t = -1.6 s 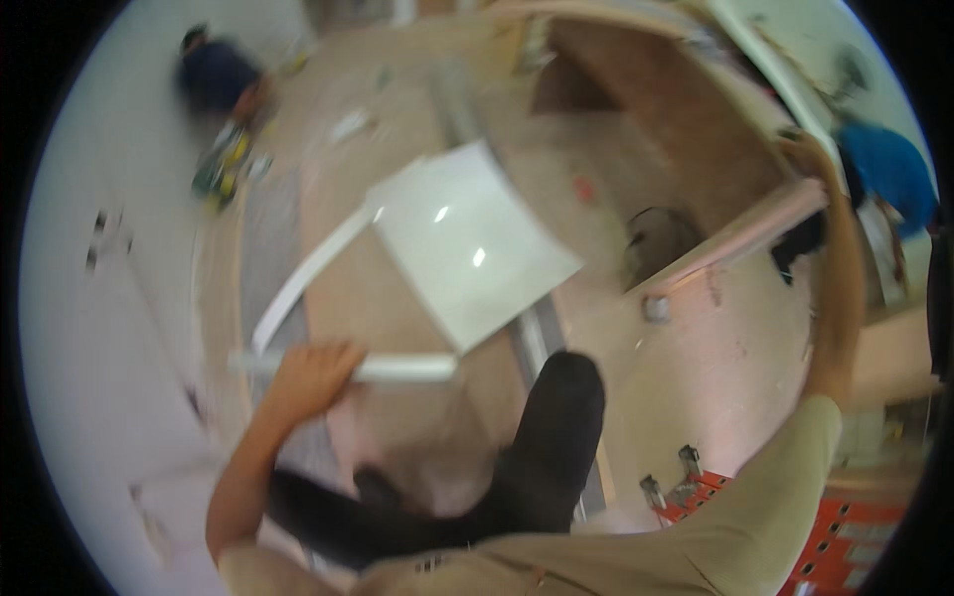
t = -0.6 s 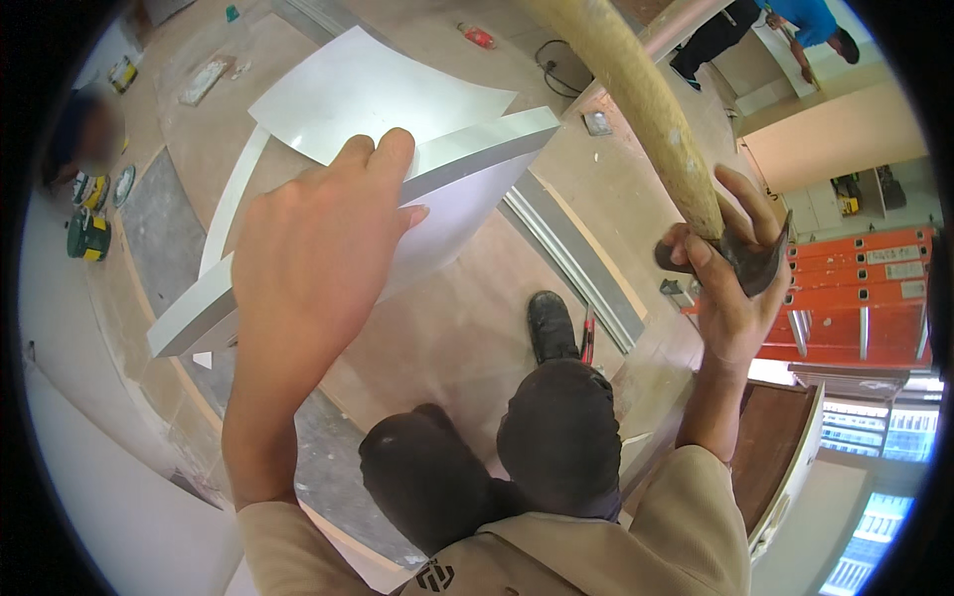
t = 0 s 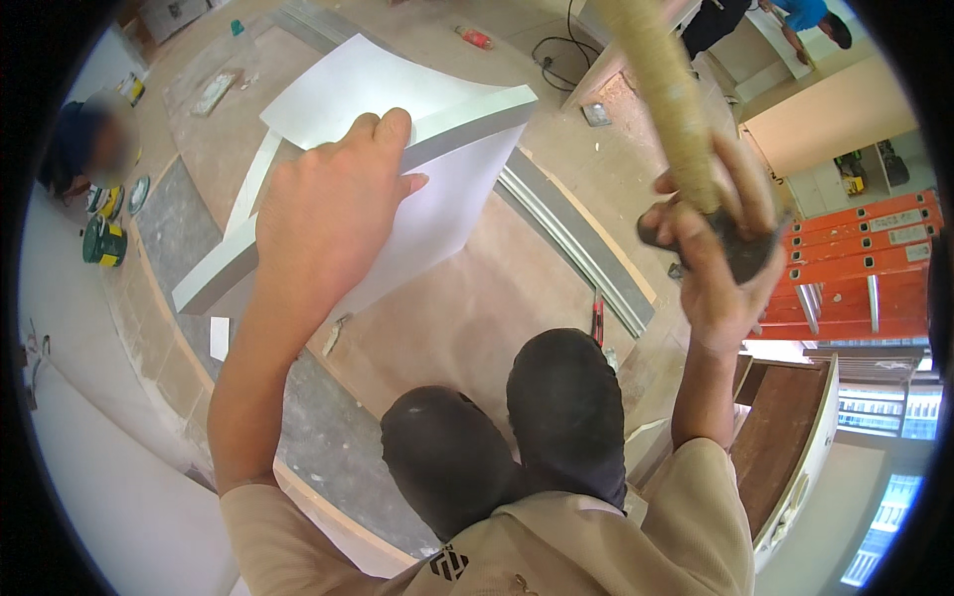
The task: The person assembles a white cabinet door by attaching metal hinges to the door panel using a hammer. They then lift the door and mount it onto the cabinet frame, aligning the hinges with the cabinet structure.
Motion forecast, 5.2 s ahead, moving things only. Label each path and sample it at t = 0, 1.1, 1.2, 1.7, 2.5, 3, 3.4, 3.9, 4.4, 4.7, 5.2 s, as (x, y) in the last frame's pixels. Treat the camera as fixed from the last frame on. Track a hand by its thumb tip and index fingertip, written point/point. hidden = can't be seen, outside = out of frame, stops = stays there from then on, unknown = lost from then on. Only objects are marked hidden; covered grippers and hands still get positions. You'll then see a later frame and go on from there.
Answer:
white cabinet door panel: (410, 231) (360, 267) (356, 272) (324, 315) (330, 280) (340, 266) (331, 295) (347, 278) (353, 282) (360, 279) (393, 245)
aluminium handle profile: (358, 171) (338, 200) (335, 197) (326, 207) (315, 200) (326, 196) (289, 224) (300, 217) (309, 218) (318, 215) (354, 169)
wooden-handled claw hammer: (674, 119) (583, 156) (580, 150) (291, 302) (208, 314) (326, 231) (386, 247) (476, 207) (514, 208) (475, 213) (597, 192)
left hand: (408, 182)/(377, 151) (246, 302)/(215, 246) (249, 296)/(220, 266) (256, 285)/(244, 283) (270, 271)/(257, 269) (265, 273)/(245, 276) (272, 269)/(245, 220) (280, 258)/(254, 216) (281, 265)/(255, 220) (286, 270)/(258, 228) (378, 199)/(336, 173)
right hand: (676, 214)/(697, 139) (625, 259)/(632, 196) (620, 258)/(631, 191) (403, 394)/(368, 325) (333, 451)/(278, 362) (435, 390)/(432, 282) (475, 363)/(468, 282) (526, 351)/(546, 245) (545, 354)/(560, 250) (534, 327)/(535, 246) (617, 303)/(630, 226)

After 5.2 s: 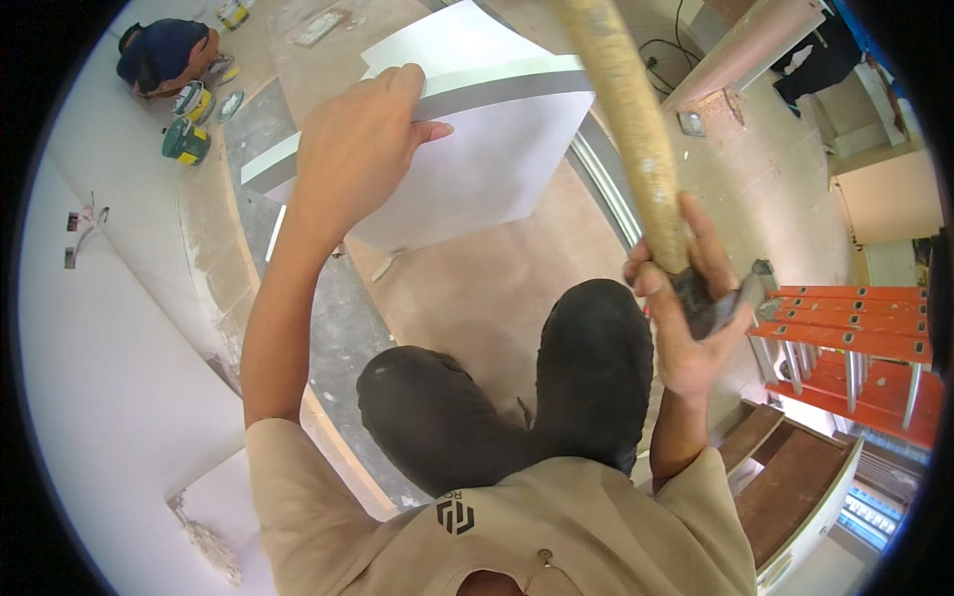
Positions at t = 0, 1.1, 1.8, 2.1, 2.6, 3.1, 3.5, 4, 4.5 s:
white cabinet door panel: (447, 171) (442, 176) (488, 153) (483, 160) (494, 156) (476, 170) (479, 179) (498, 169) (457, 158)
aluminium handle profile: (425, 98) (427, 101) (458, 85) (423, 115) (426, 117) (400, 132) (415, 141) (442, 138) (415, 99)
wooden-handled claw hammer: (644, 156) (577, 129) (586, 232) (571, 247) (567, 246) (566, 248) (566, 250) (568, 250) (576, 241)
left hand: (442, 128)/(408, 98) (448, 125)/(410, 98) (416, 137)/(400, 103) (402, 154)/(387, 127) (420, 146)/(411, 110) (397, 160)/(394, 117) (408, 147)/(418, 116) (434, 128)/(430, 105) (347, 151)/(334, 108)
right hand: (645, 271)/(674, 199) (622, 246)/(638, 176) (579, 288)/(594, 247) (565, 308)/(579, 266) (570, 314)/(577, 272) (572, 316)/(578, 271) (573, 315)/(577, 273) (573, 315)/(576, 275) (574, 300)/(586, 262)

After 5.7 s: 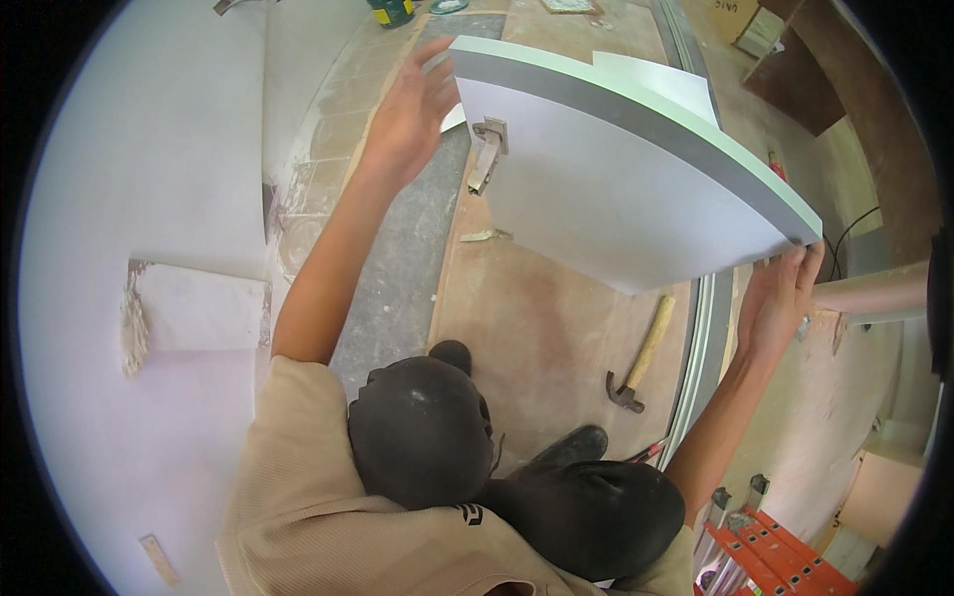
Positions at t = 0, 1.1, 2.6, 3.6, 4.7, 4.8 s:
white cabinet door panel: (611, 186) (586, 217) (798, 76) (564, 173) (746, 164) (722, 127)
aluminium handle profile: (656, 116) (548, 322) (727, 270) (578, 314) (652, 297) (636, 300)
left hand: (424, 64)/(455, 58) (504, 123)/(508, 121) unknown
right hand: (802, 243)/(797, 215) (730, 235)/(715, 199) unknown

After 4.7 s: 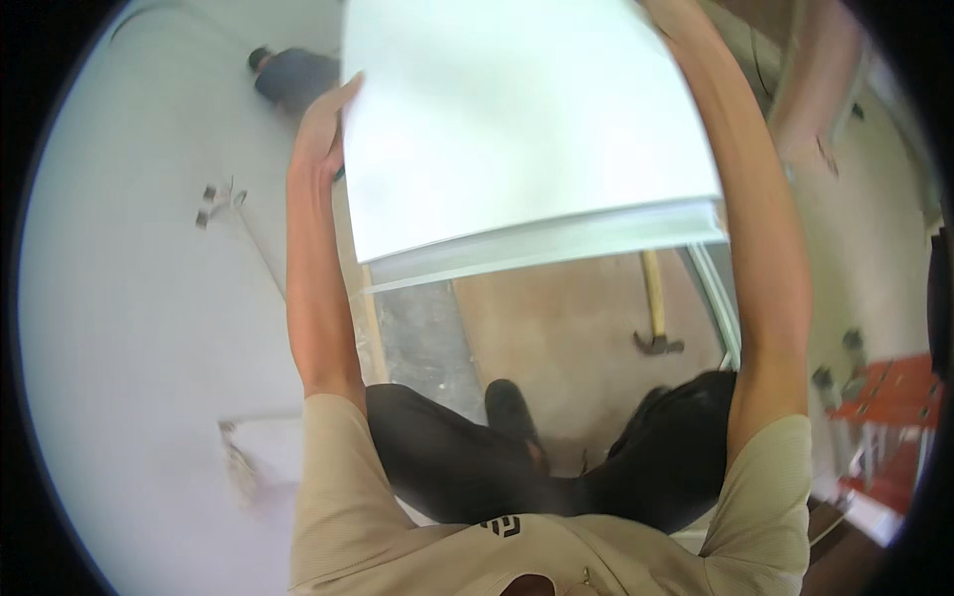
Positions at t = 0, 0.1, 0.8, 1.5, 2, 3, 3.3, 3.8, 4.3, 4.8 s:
white cabinet door panel: (522, 112) (475, 115) (521, 70) (492, 105) (495, 190) (536, 175) (532, 164) (497, 174) stops
aluminium handle profile: (544, 243) (520, 252) (725, 186) (484, 15) (467, 138) (491, 94) (495, 98) (461, 118) (455, 129) (450, 129)
wooden-handled claw hammer: (656, 298) (656, 298) (656, 298) (656, 298) (656, 298) (645, 292) (649, 295) (728, 134) (646, 121) (644, 121)
left hand: (357, 78)/(377, 82) (340, 80)/(362, 82) (336, 19)/(355, 46) (389, 159)/(381, 169) (422, 244)/(416, 244) (481, 123)/(474, 105) (485, 122)/(475, 98) (510, 121)/(484, 100) (512, 122)/(485, 113) (511, 125)/(486, 114)
right hand: outside/(459, 5) (496, 5)/(484, 20) (600, 41)/(549, 71) (604, 108)/(592, 125) (579, 165)/(574, 173) (635, 365)/(641, 335) (647, 363)/(653, 342) (713, 242)/(738, 186) (677, 222)/(698, 154) (673, 222)/(686, 157)

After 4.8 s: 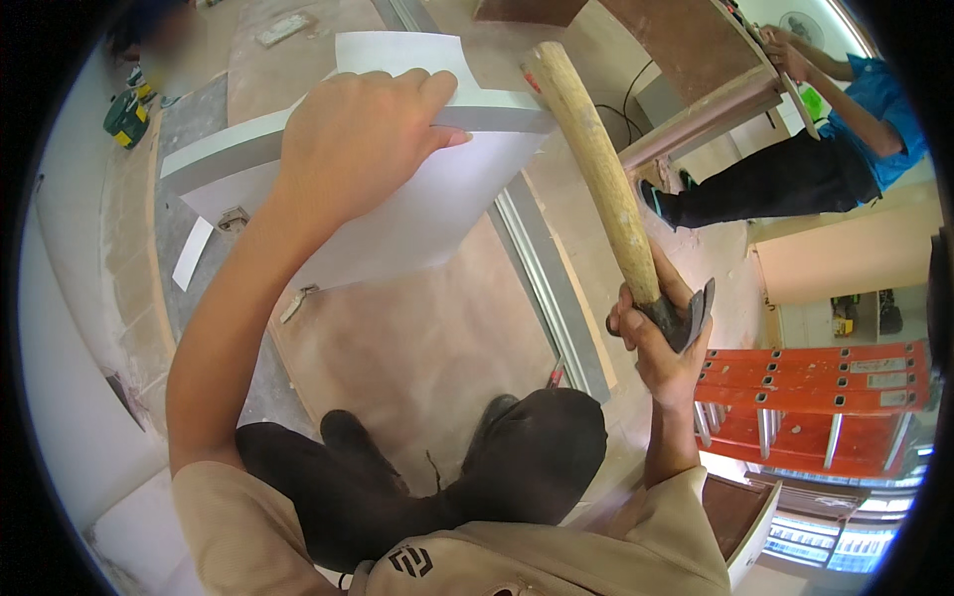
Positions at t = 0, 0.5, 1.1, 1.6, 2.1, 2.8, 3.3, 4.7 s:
white cabinet door panel: (402, 209) (393, 211) (418, 191) (421, 201) (423, 207) (353, 218) (336, 220) (317, 238)
aluminium handle profile: (358, 116) (352, 120) (398, 83) (424, 94) (435, 98) (351, 103) (339, 97) (321, 154)
wooden-handled claw hammer: (614, 194) (612, 218) (566, 304) (491, 325) stops
left hand: (450, 138)/(419, 110) (439, 114)/(422, 86) (437, 119)/(412, 68) (422, 152)/(406, 87) (432, 161)/(405, 88) (159, 169)/(163, 127) (213, 199)/(190, 153) (189, 251)/(177, 219)
right hand: (627, 315)/(642, 244) (631, 323)/(649, 256) (567, 364)/(586, 323) (485, 385)/(498, 345) (577, 207)/(598, 170) (511, 131)/(508, 78) (529, 116)/(549, 65) (565, 173)/(589, 117)

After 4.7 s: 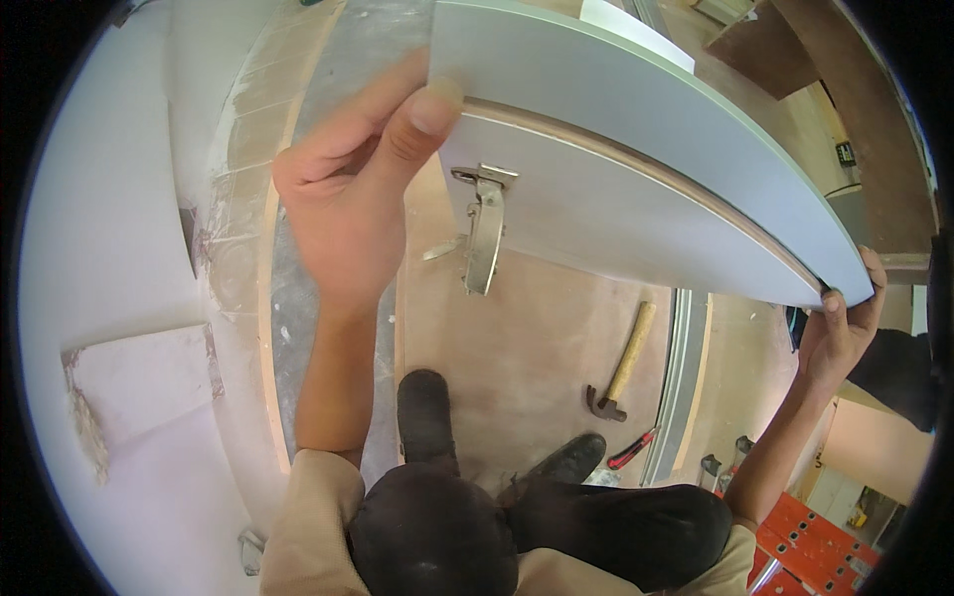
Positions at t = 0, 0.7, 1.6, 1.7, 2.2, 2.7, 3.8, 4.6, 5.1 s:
white cabinet door panel: (611, 209) (605, 207) (631, 186) (634, 184) (635, 195) (644, 192) (753, 273) (775, 299) (776, 287)
aluminium handle profile: (678, 119) (666, 107) (712, 96) (712, 91) (700, 99) (695, 95) (800, 191) (801, 286) (800, 275)
left hand: (430, 108)/(417, 56) (461, 137)/(434, 41) (494, 83)/(474, 17) (488, 83)/(462, 18) (499, 71)/(473, 33) (471, 44)/outside (739, 197)/(759, 127) (764, 302)/(804, 254) (757, 287)/(801, 234)
right hand: (828, 294)/(857, 251) (833, 296)/(856, 247) (832, 266)/(858, 233) (828, 265)/(856, 233) (823, 257)/(852, 224) (815, 241)/(845, 207) (822, 262)/(816, 209) (799, 324)/(804, 278) (799, 316)/(812, 276)

